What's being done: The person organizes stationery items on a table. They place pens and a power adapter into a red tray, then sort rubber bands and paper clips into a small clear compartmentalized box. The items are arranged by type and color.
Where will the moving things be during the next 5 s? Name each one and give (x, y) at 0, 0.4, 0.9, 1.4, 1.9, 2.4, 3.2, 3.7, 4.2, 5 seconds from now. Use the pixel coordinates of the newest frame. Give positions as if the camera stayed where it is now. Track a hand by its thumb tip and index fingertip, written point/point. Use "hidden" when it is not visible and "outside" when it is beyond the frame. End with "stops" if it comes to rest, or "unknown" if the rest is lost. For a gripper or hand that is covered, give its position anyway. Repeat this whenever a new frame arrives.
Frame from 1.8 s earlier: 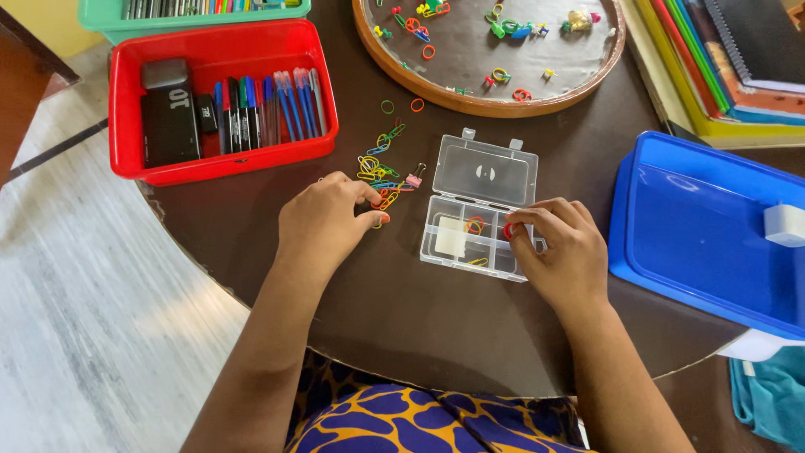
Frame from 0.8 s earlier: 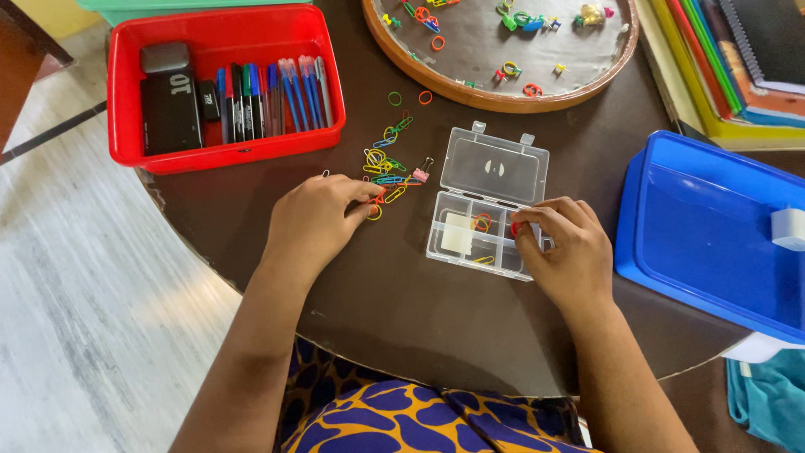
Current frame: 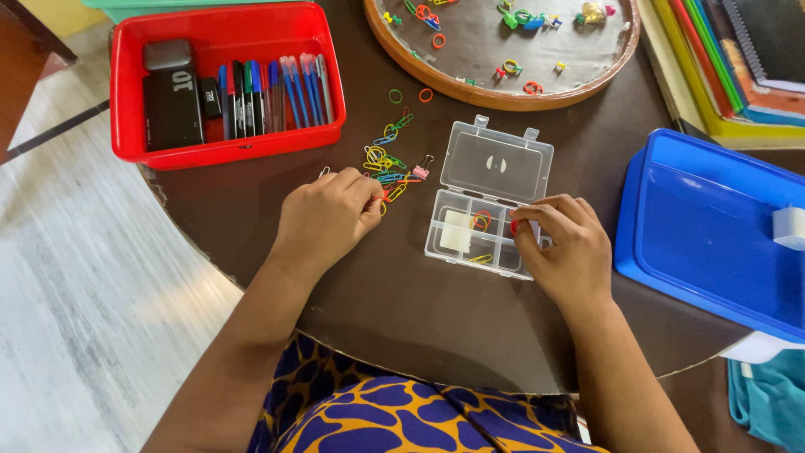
clear compartment box: (489, 200) (489, 200) (489, 200) (505, 188) (512, 177) stops
red rubber bands: (514, 226) (517, 227) (524, 227) (530, 220) (537, 213) (544, 205) stops
orange rubber band: (381, 201) (459, 200) (490, 225) (497, 215) (505, 205) (512, 195) stops
yellow rubber band: (380, 209) (459, 217) (490, 228) hidden hidden hidden hidden hidden hidden hidden
left hand: (376, 198)/(372, 199) (449, 206)/(446, 200) (473, 216)/(490, 210) (370, 162)/(372, 150) (374, 174)/(374, 157) (365, 164)/(369, 144) (370, 168)/(374, 158) stops
right hand: (524, 225)/(517, 215) (528, 223)/(524, 211) (509, 227)/(515, 210) (465, 258)/(485, 196) (450, 206)/(454, 153) (407, 144)/(393, 126) (417, 142)/(409, 130) (479, 156)/(476, 149) (403, 159)/(400, 152) (471, 150)/(462, 140)

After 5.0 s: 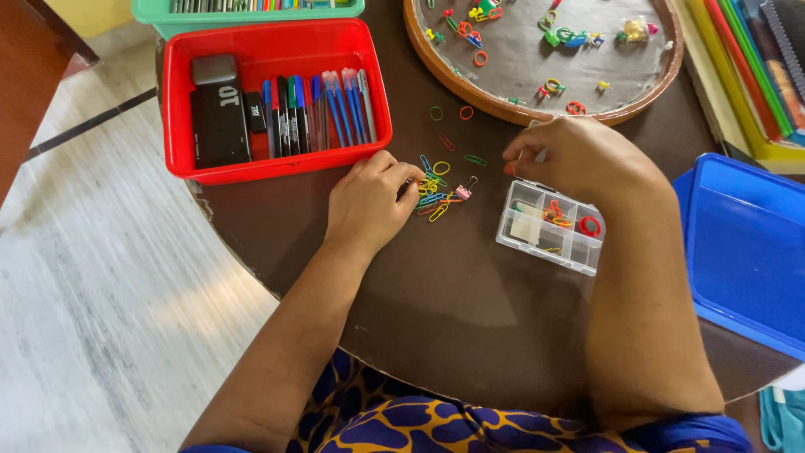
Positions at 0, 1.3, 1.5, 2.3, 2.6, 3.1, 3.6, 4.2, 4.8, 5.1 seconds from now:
yellow rubber band: (441, 167) hidden hidden (423, 169) (441, 155) (443, 154) (441, 169) (438, 167) (438, 172) (492, 150)
left hand: (415, 185)/(418, 179) (412, 180)/(414, 171) (412, 180)/(415, 171) (418, 175)/(413, 160) (418, 182)/(415, 170) (415, 197)/(416, 188) (419, 190)/(415, 185) (415, 184)/(414, 173) (413, 185)/(412, 181) (414, 184)/(413, 180)
right hand: (519, 169)/(509, 158) (446, 188)/(439, 182) (445, 196)/(442, 185) (433, 177)/(426, 160) (456, 154)/(452, 144) (456, 156)/(454, 147) (455, 166)/(451, 161) (450, 162)/(446, 159) (452, 167)/(448, 164) (511, 143)/(507, 139)

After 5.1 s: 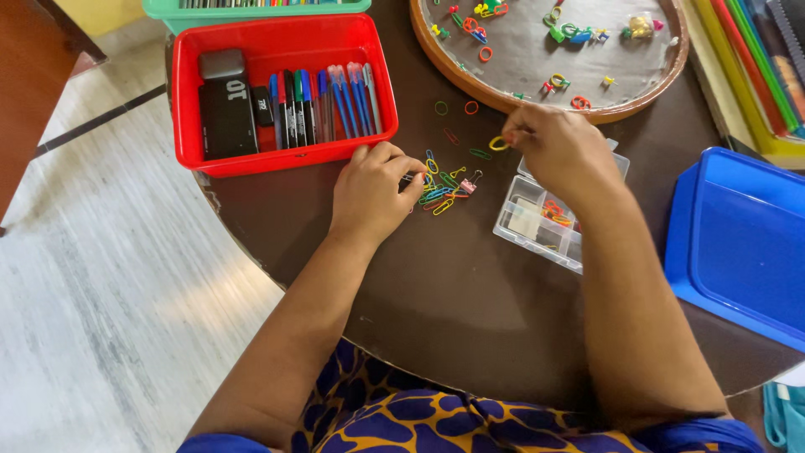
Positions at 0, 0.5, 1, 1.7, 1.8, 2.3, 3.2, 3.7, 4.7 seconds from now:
yellow rubber band: (499, 143) (566, 203) (554, 205) hidden hidden hidden hidden hidden hidden
green rubber band: (440, 108) (440, 108) (440, 108) (440, 108) (437, 106) (447, 131) (473, 193) (518, 183) hidden
orange rubber band: (472, 108) (472, 108) (472, 108) (459, 104) (460, 110) (466, 135) (478, 193) (528, 185) (550, 210)
left hand: (421, 177)/(420, 173) (421, 178)/(423, 173) (420, 180)/(422, 173) (422, 178)/(424, 171) (424, 179)/(424, 171) (424, 178)/(424, 173) (433, 183)/(436, 173) (437, 189)/(440, 170) (437, 206)/(437, 193)
right hand: (519, 137)/(515, 133) (583, 203)/(574, 194) (550, 184)/(544, 180) (463, 104)/(462, 104) (449, 103)/(447, 101) (460, 127)/(467, 118) (477, 201)/(483, 181) (529, 185)/(531, 176) (560, 191)/(552, 183)

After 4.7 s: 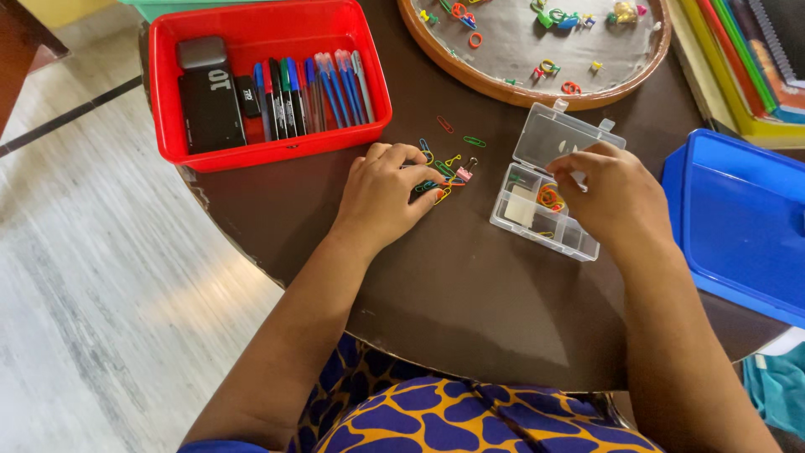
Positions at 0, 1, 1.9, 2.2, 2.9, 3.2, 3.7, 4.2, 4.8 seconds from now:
yellow rubber band: (427, 158) (427, 158) (427, 158) (427, 158) (427, 162) (438, 140) (569, 177) (549, 197) (547, 200)
left hand: (437, 196)/(437, 184) (443, 188)/(441, 161) (422, 176)/(420, 161) (414, 171)/(413, 157) (399, 163)/(406, 147) (398, 165)/(406, 147) (392, 159)/(401, 148) (398, 161)/(398, 147) (398, 164)/(398, 147)
right hand: (558, 177)/(551, 169) (466, 189)/(459, 178) (485, 159)/(480, 149) (465, 159)/(464, 158) (436, 167)/(435, 166) (450, 149)/(448, 140) (580, 184)/(577, 178) (567, 212)/(554, 196) (559, 220)/(553, 205)

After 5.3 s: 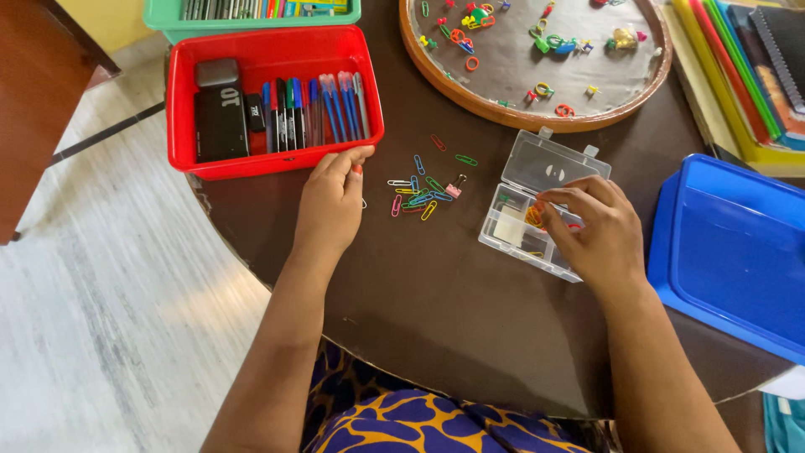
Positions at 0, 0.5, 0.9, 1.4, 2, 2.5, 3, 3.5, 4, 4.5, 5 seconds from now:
bunch of colored paper clips: (419, 196) (419, 196) (430, 192) (430, 239) (405, 255) (398, 245) (412, 236) (522, 217) (527, 241) stops
left hand: (357, 171)/(369, 151) (426, 243)/(381, 169) (454, 202)/(432, 141) (426, 253)/(430, 223) (320, 219)/(353, 184) (323, 230)/(357, 186) (336, 232)/(360, 185) (345, 230)/(363, 183) (355, 228)/(364, 182) stops
right hand: (542, 207)/(544, 195) (554, 193)/(559, 187) (558, 194)/(563, 183) (548, 198)/(553, 194) (423, 292)/(418, 237) (412, 274)/(390, 249) (421, 258)/(409, 236) (527, 226)/(515, 210) (535, 249)/(521, 233) (524, 228)/(529, 220) (533, 228)/(536, 217)

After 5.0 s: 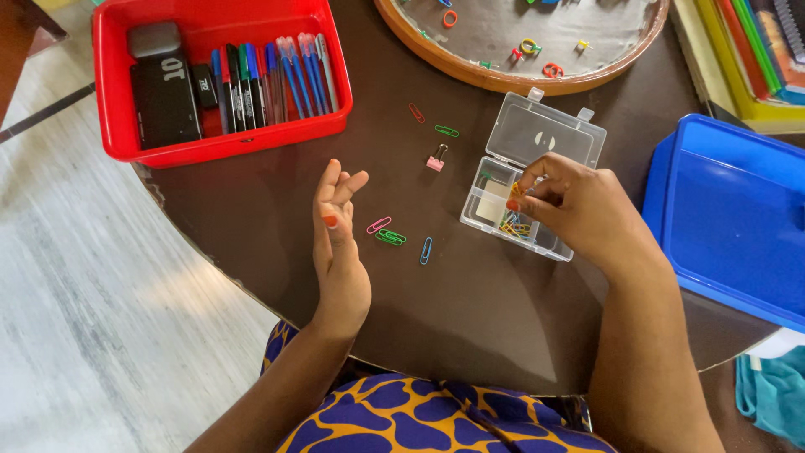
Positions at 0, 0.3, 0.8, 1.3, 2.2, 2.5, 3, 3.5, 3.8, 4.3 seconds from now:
pink paper clip: (379, 225) (379, 225) (379, 225) (404, 243) hidden hidden hidden (516, 224) stops
green paper clip: (390, 237) (390, 237) (390, 237) (390, 237) (390, 237) (390, 237) (390, 237) (402, 241) (409, 244) (421, 249)
left hand: (327, 215)/(331, 165) (330, 215)/(333, 164) (327, 215)/(331, 165) (333, 214)/(332, 164) (333, 217)/(333, 165) (329, 216)/(332, 166) (333, 217)/(335, 165) (330, 218)/(333, 166) (366, 209)/(351, 165) (431, 140)/(423, 119)
right hand: (522, 205)/(525, 193) (522, 203)/(521, 195) (425, 250)/(403, 225) (430, 283)/(404, 253) (420, 268)/(410, 251) (498, 211)/(493, 194) (470, 252)/(460, 228) (428, 280)/(411, 271) (431, 291)/(417, 280) (431, 246)/(420, 232)

